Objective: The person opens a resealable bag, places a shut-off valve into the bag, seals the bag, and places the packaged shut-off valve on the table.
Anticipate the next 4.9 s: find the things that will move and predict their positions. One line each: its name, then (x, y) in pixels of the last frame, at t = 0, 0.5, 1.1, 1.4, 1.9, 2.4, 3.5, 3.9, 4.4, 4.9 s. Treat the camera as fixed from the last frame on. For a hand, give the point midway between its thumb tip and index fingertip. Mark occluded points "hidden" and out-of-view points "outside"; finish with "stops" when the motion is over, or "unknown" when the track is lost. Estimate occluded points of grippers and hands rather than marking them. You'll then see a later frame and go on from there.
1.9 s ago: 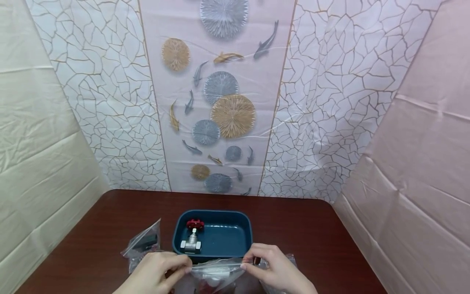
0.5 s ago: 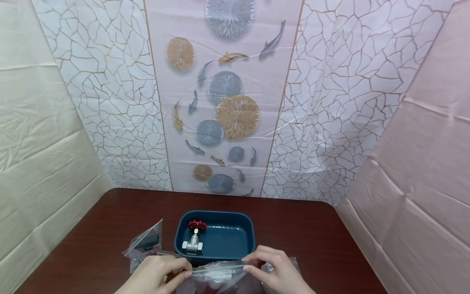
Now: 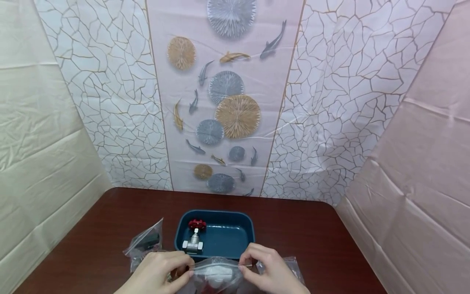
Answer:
clear resealable bag with a pre-packed white and red valve: (217, 277) (216, 277) (212, 278) (209, 279) (199, 276) (195, 277) (197, 277) (192, 274) stops
clear resealable plastic bag: (292, 266) (292, 266) (292, 266) (292, 266) (292, 266) (292, 266) (292, 266) (292, 266) (292, 266) (268, 279)
left hand: (200, 270) (201, 269) (196, 269) (194, 268) (187, 263) (183, 265) (189, 256) (214, 253) (249, 254) (267, 263)
right hand: (244, 265) (246, 265) (248, 269) (245, 272) (231, 276) (225, 277) (227, 272) (254, 263) (293, 258) (295, 271)

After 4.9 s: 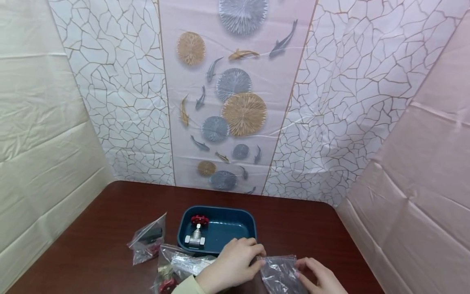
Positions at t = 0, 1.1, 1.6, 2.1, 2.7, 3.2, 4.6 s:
left hand: (270, 261) outside outside (276, 293) (276, 279) outside (270, 283)

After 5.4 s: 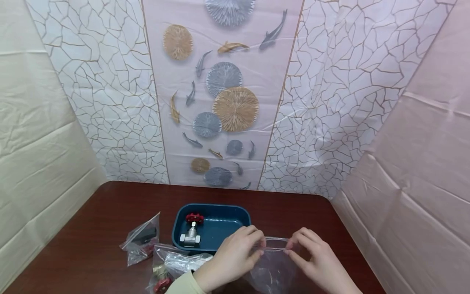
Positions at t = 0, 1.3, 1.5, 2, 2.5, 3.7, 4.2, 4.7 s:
clear resealable plastic bag: (274, 265) (261, 265) (262, 266) (267, 260) (267, 259) (260, 260) stops
left hand: (268, 249) (261, 255) (262, 255) (266, 260) (263, 278) (253, 274) (223, 232) (207, 216)
right hand: (290, 250) (275, 256) (275, 254) (277, 248) (284, 240) stops

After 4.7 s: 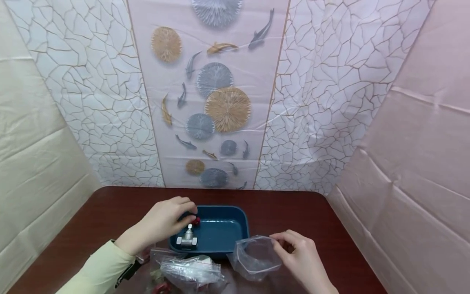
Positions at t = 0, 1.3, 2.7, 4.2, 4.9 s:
clear resealable plastic bag: (255, 258) (270, 257) stops
silver shut-off valve with red handwheel: (189, 234) (196, 230) (199, 233) (202, 231) (219, 197)
left hand: (201, 217) (201, 240) (206, 235) (209, 227) (219, 201)
right hand: (276, 240) (289, 243) (284, 241) stops

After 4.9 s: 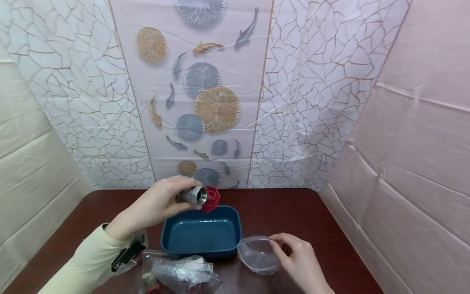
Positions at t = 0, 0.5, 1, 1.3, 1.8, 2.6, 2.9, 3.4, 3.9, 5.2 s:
clear resealable plastic bag: (258, 256) (256, 257) (254, 270) (261, 266) (264, 275) (260, 278) (262, 278) (261, 277) (257, 276) (258, 270)
silver shut-off valve with red handwheel: (201, 197) (239, 231) (248, 258) (250, 273) (257, 271) (260, 289) (257, 289) (253, 281) (255, 273) (258, 271)
left hand: (207, 201) (238, 231) (249, 258) (255, 272) (263, 268) (268, 283) (264, 285) (260, 275) (253, 262) (245, 246)
right hand: (274, 240) (270, 238) (266, 239) (267, 239) (264, 243) (257, 251) (258, 253) (262, 252) (267, 257) (277, 251)

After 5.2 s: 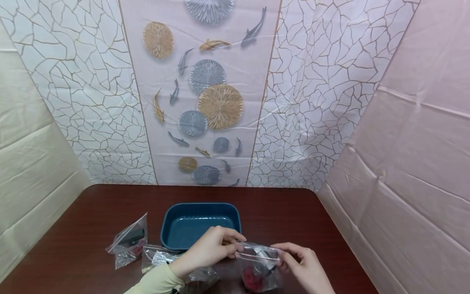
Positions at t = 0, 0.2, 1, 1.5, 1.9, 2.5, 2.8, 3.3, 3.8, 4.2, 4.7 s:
clear resealable plastic bag: (258, 267) (250, 261) (237, 263) (237, 269) (237, 272) (233, 271) stops
silver shut-off valve with red handwheel: (258, 268) (246, 266) (232, 268) (236, 268) (234, 271) stops
left hand: (247, 243) (244, 235) (230, 235) (227, 251) (228, 257) (218, 257) (216, 254) (215, 251) (213, 251) (213, 252) (213, 255)
right hand: (278, 249) (275, 243) (261, 240) (258, 248) (257, 253) (261, 258) (260, 255) stops

